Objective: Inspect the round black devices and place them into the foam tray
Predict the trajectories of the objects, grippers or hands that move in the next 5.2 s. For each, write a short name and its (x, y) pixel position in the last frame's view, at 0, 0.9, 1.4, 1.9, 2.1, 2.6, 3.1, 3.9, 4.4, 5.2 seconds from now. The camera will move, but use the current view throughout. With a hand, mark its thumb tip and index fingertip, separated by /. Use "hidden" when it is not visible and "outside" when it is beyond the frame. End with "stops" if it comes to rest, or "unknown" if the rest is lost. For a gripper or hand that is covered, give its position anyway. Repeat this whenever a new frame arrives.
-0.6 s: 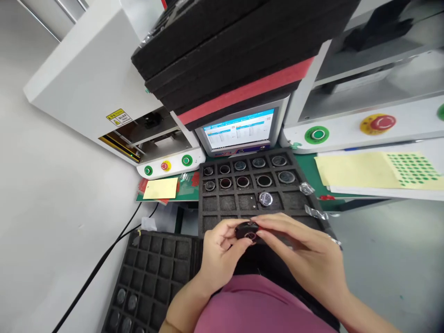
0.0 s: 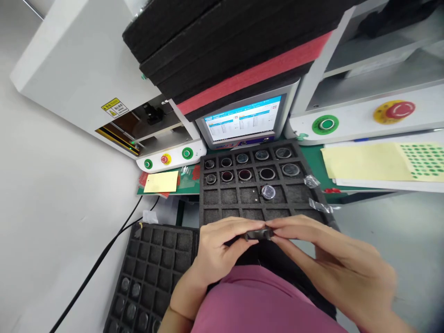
round black smartwatch body: (258, 234) (256, 236) (217, 201) (229, 210) (237, 215) (245, 216) (248, 223) (249, 228) (209, 196) (210, 194)
clear protective film: (318, 206) (318, 206) (318, 206) (323, 198) (324, 196) (260, 226) (247, 239) (252, 228) (232, 211) (212, 194)
small red sticker: hidden hidden hidden hidden (332, 189) (281, 210) (277, 203) (272, 194) hidden hidden
left hand: (256, 240)/(268, 227) (255, 241)/(265, 229) (222, 203)/(218, 197) (235, 205)/(231, 208) (241, 208)/(238, 212) (251, 213)/(250, 216) (237, 213)/(257, 219) (252, 235)/(245, 229) (209, 198)/(212, 193) (272, 201)/(270, 190)
right hand: (278, 235)/(273, 238) (276, 234)/(276, 240) (299, 213)/(295, 218) unknown

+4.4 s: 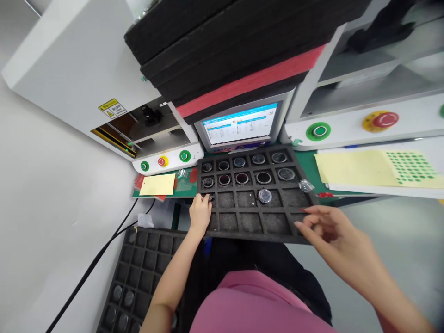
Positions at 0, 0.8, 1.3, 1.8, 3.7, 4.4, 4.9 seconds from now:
round black smartwatch body: (264, 196) (266, 194) (258, 185) (268, 223) hidden outside outside
clear protective film: (231, 215) (210, 198) (210, 198) (210, 198) hidden hidden hidden
left hand: (207, 201)/(210, 196) (269, 205)/(267, 194) (263, 186)/(265, 190) (272, 227)/(267, 223) unknown
right hand: (296, 221)/(304, 214) (323, 221)/(329, 213) (321, 219)/(325, 211) (289, 233)/(312, 220) unknown

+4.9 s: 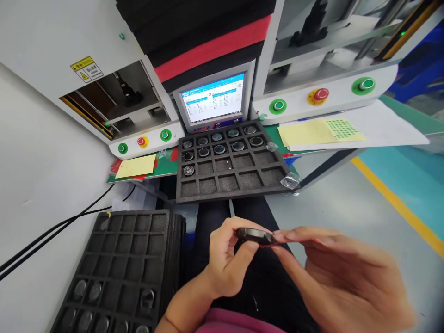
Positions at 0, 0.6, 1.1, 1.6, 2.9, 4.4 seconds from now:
round black smartwatch body: (256, 236) (229, 194) (225, 190) (240, 194) (249, 210) (246, 220)
small red sticker: hidden hidden (237, 201) (268, 190) hidden (253, 215)
small red sticker: hidden (244, 241) (233, 238) (224, 235) (219, 240) (213, 240)
left hand: (255, 240)/(263, 233) (229, 202)/(229, 197) (231, 200)/(230, 188) (248, 202)/(247, 201) (270, 254)/(255, 201) (238, 210)/(258, 218)
right hand: (280, 250)/(322, 244) (253, 243)/(267, 233) (228, 229)/(238, 204) (250, 207)/(269, 190) (265, 223)/(269, 235) (260, 245)/(271, 218)

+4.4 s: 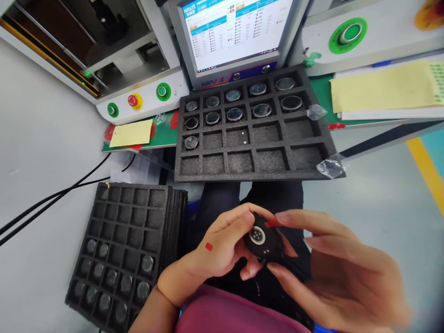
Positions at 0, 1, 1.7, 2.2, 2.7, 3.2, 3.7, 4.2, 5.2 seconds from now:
round black smartwatch body: (263, 239) (261, 262) (268, 269) (269, 263) (255, 221) (213, 115) (218, 129) stops
small red sticker: (271, 223) hidden (272, 252) (262, 229) (255, 211) hidden hidden hidden (223, 121)
small red sticker: (209, 246) (202, 269) (204, 264) (212, 258) (212, 236) (211, 132) hidden hidden hidden
left hand: (249, 211)/(277, 224) (257, 244)/(266, 253) (263, 246)/(273, 260) (265, 239)/(276, 253) (262, 196)/(261, 209) (222, 117)/(219, 112) (290, 132)/(309, 112) (260, 141)/(284, 123) (223, 201)/(228, 201)
right hand: (273, 261)/(309, 246) (267, 278)/(286, 294) unknown

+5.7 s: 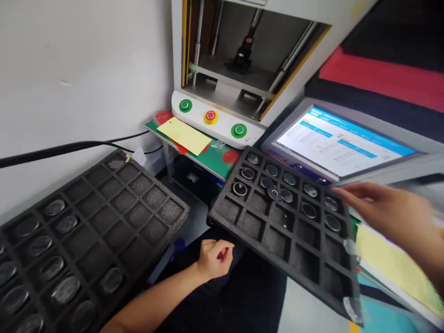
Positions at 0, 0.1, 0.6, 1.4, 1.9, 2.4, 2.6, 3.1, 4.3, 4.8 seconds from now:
left hand: (228, 247)/(234, 252) (224, 231)/(230, 233) (225, 163)/(224, 155) (229, 164)/(226, 157) (229, 164)/(226, 158) (226, 160)/(227, 154) (226, 160)/(223, 154) (226, 162)/(223, 156) (65, 227)/(80, 217) (120, 298)/(116, 282)
right hand: (336, 190)/(333, 198) (282, 170)/(284, 174) (228, 156)/(225, 157) (229, 155)/(227, 157) (229, 154)/(230, 157) (244, 163)/(244, 166) (235, 157)/(232, 159) (227, 159)/(228, 158) unknown

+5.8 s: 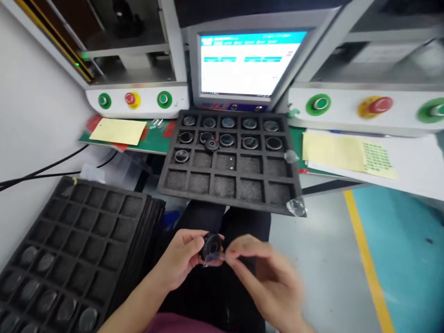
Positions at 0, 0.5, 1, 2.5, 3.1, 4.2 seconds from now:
round black smartwatch body: (212, 248) (233, 226) (237, 247) (241, 277) (244, 288) (231, 257)
clear protective film with blue tab: (213, 257) (293, 180) (291, 185) stops
small red sticker: (234, 252) (304, 170) hidden (264, 307) (253, 301) (232, 241)
left hand: (207, 237)/(223, 239) (227, 220)/(244, 213) (243, 281)/(237, 223) (244, 321)/(243, 249) (247, 330)/(249, 257) (215, 237)/(242, 257)
right hand: (235, 262)/(239, 262) (301, 165)/(315, 166) (260, 252)/(259, 266) (260, 302)/(261, 311) (244, 300)/(258, 316) unknown

